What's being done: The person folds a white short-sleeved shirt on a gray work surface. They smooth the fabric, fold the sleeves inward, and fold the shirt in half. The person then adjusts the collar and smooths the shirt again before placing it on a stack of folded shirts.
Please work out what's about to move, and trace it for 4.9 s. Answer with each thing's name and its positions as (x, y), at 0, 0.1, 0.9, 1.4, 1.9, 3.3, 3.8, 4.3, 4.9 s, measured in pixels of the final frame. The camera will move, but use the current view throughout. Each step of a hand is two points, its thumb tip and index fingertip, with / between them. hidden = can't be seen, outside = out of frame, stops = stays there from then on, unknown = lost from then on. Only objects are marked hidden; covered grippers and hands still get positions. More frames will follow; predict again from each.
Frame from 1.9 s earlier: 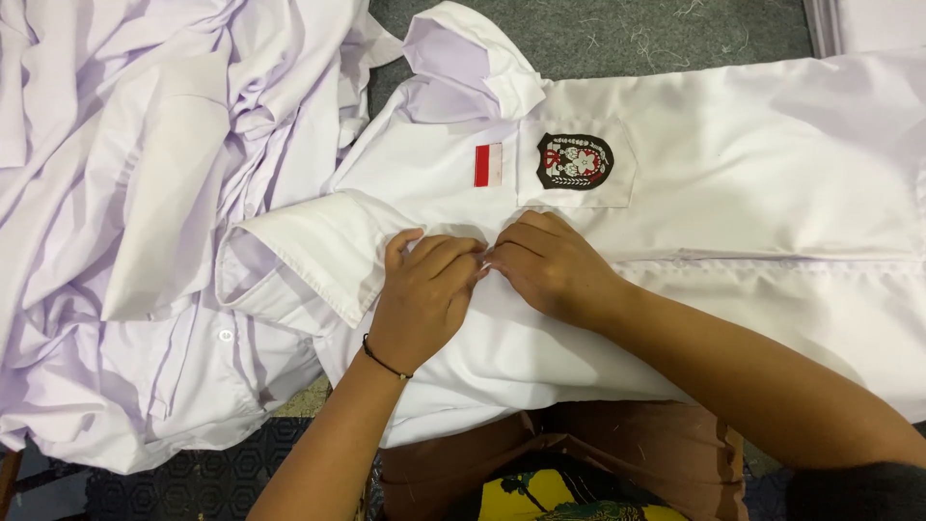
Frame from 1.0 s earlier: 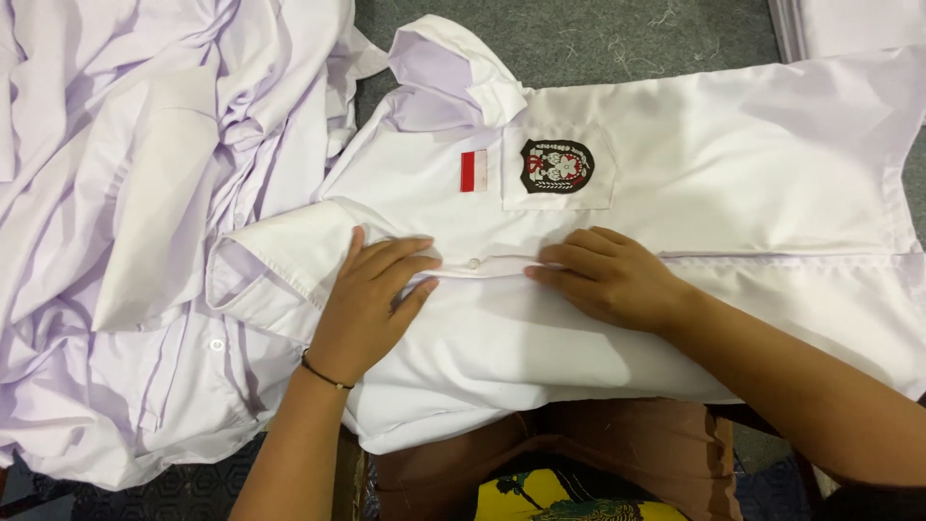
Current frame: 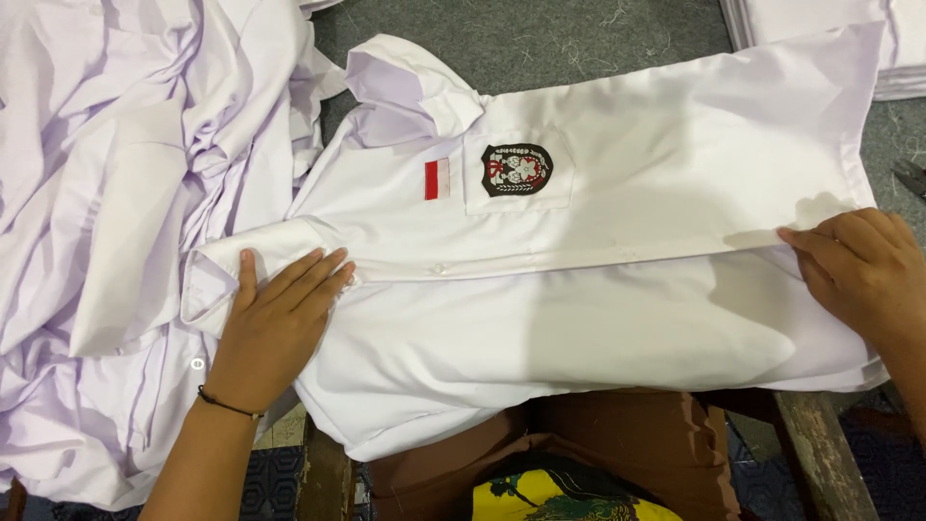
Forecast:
left hand: (324, 300)/(348, 270) (324, 298)/(348, 270) (519, 253)/(521, 245) (522, 250)/(516, 247) (530, 252)/(521, 248) (522, 269)/(528, 254) (519, 267)/(520, 266) (523, 267)/(515, 262) (518, 261)/(520, 274)
right hand: (793, 232)/(791, 240) (790, 234)/(793, 243) (564, 282)/(562, 273) (534, 265)/(534, 250) (536, 263)/(536, 254) (539, 262)/(544, 257) (545, 258)/(550, 260) (545, 260)/(546, 265) (550, 262)/(552, 273)

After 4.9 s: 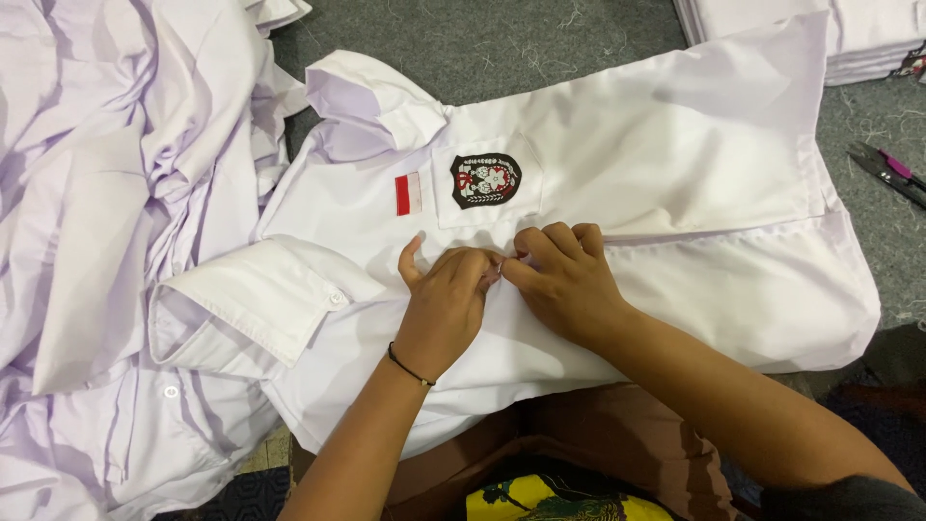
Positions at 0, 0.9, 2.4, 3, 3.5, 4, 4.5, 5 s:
left hand: (489, 268)/(491, 282) (395, 306)/(382, 254) (601, 253)/(590, 244) (592, 240)/(593, 237) (603, 247)/(602, 242) (600, 254)/(597, 254) (590, 251)/(597, 258) (600, 256)/(591, 256)
right hand: (523, 267)/(525, 277) (755, 220)/(749, 222) (609, 259)/(612, 248) (604, 257)/(609, 247) (603, 256)/(611, 250) (607, 250)/(619, 240) (608, 251)/(619, 254) (609, 250)/(615, 257)

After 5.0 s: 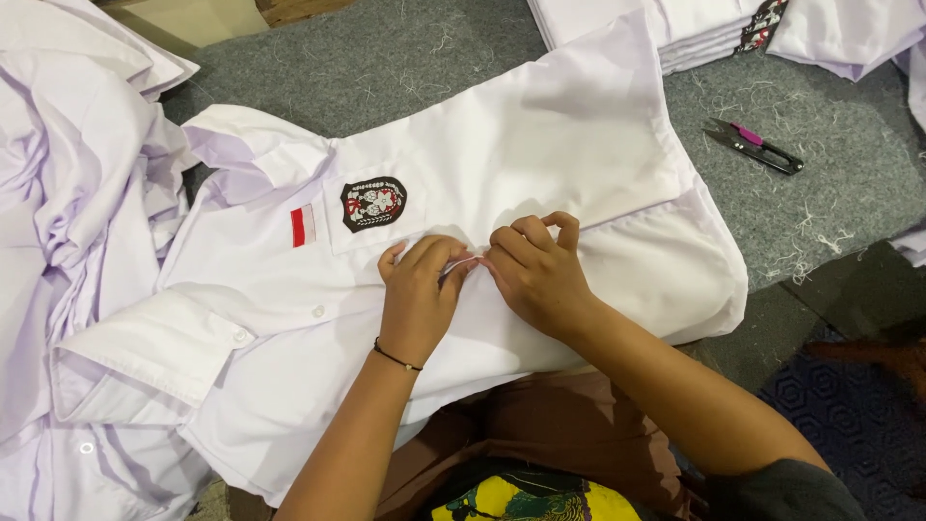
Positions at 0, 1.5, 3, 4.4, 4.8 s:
left hand: (474, 261)/(467, 262) (378, 313)/(373, 265) (506, 285)/(511, 246) (563, 219)/(564, 217) (561, 222)/(566, 220)
right hand: (488, 254)/(495, 259) (674, 176)/(688, 191) (591, 242)/(596, 234) (575, 230)/(581, 224) (572, 230)/(581, 226)

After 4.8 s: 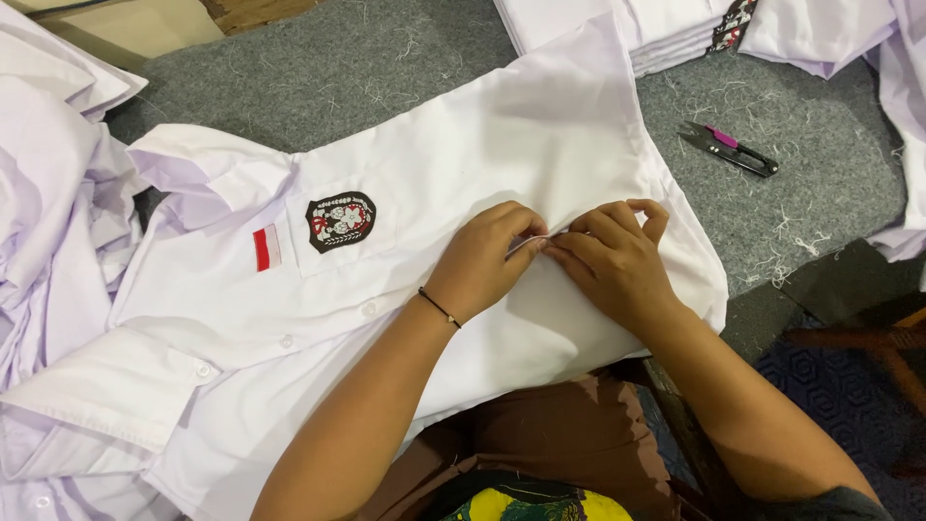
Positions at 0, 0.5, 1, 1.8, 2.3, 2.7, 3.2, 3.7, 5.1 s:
left hand: (538, 241)/(543, 238) (534, 246)/(542, 245) (532, 246)/(541, 248) (543, 251)/(539, 243) (408, 337)/(403, 288) (276, 360)/(258, 318) (270, 367)/(250, 329) (265, 373)/(249, 330) (253, 185)/(159, 111)
right hand: (550, 247)/(559, 242) (550, 245)/(552, 236) (561, 241)/(564, 251) (559, 243)/(562, 249) (646, 193)/(662, 210) (622, 202)/(652, 214) (620, 196)/(660, 209) (647, 186)/(669, 200) (333, 123)/(317, 89)

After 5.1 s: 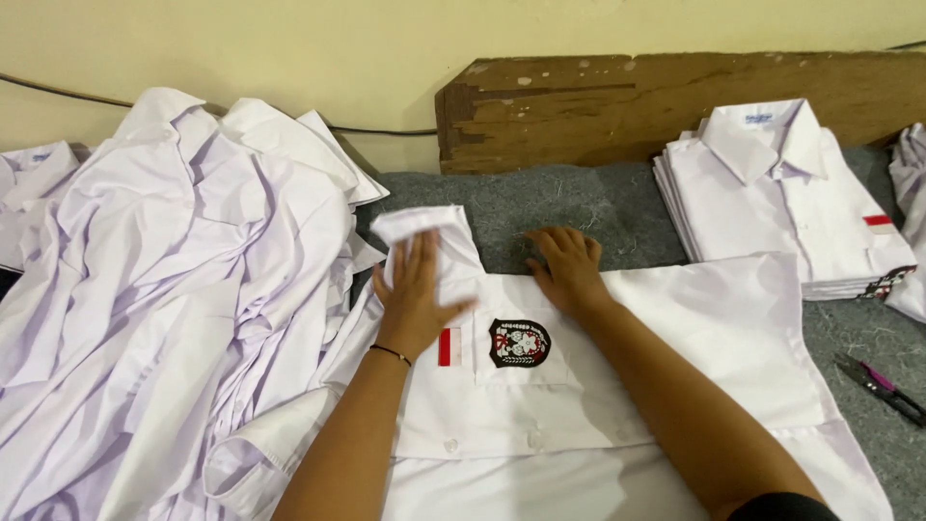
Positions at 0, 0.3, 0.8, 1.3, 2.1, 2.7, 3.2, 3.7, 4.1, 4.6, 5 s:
left hand: (476, 301)/(431, 229) (395, 260)/(397, 220) (327, 252)/(329, 237) (367, 254)/(368, 247) (346, 254)/(348, 240) (365, 264)/(360, 234) (423, 292)/(393, 260) (429, 295)/(365, 245) (431, 295)/(376, 246) (437, 295)/(409, 252) (438, 295)/(410, 255)
right hand: (532, 264)/(528, 236) (486, 278)/(483, 258) (367, 217)/(406, 207) (418, 171)/(421, 177) (475, 198)/(472, 198) (397, 248)/(379, 232) (438, 216)/(433, 197) (403, 261)/(385, 231) (449, 230)/(445, 213) (469, 315)/(459, 299) (468, 306)/(467, 303)

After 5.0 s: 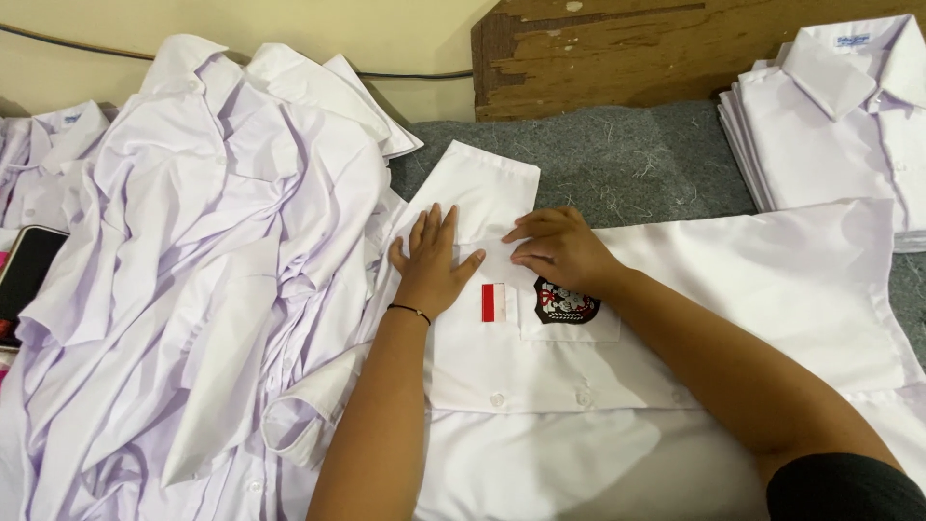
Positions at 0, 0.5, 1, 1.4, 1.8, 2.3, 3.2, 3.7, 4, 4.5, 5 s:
left hand: (484, 250)/(452, 209) (490, 251)/(467, 205) (552, 291)/(547, 244) stops
right hand: (515, 261)/(513, 259) (593, 174)/(596, 190) (554, 252)/(563, 246) (557, 266)/(561, 262) (572, 217)/(572, 216) (597, 183)/(598, 175) (592, 177)/(555, 178) (588, 163)/(549, 160) (606, 154)/(575, 148) (553, 201)/(560, 174) (578, 201)/(579, 172)

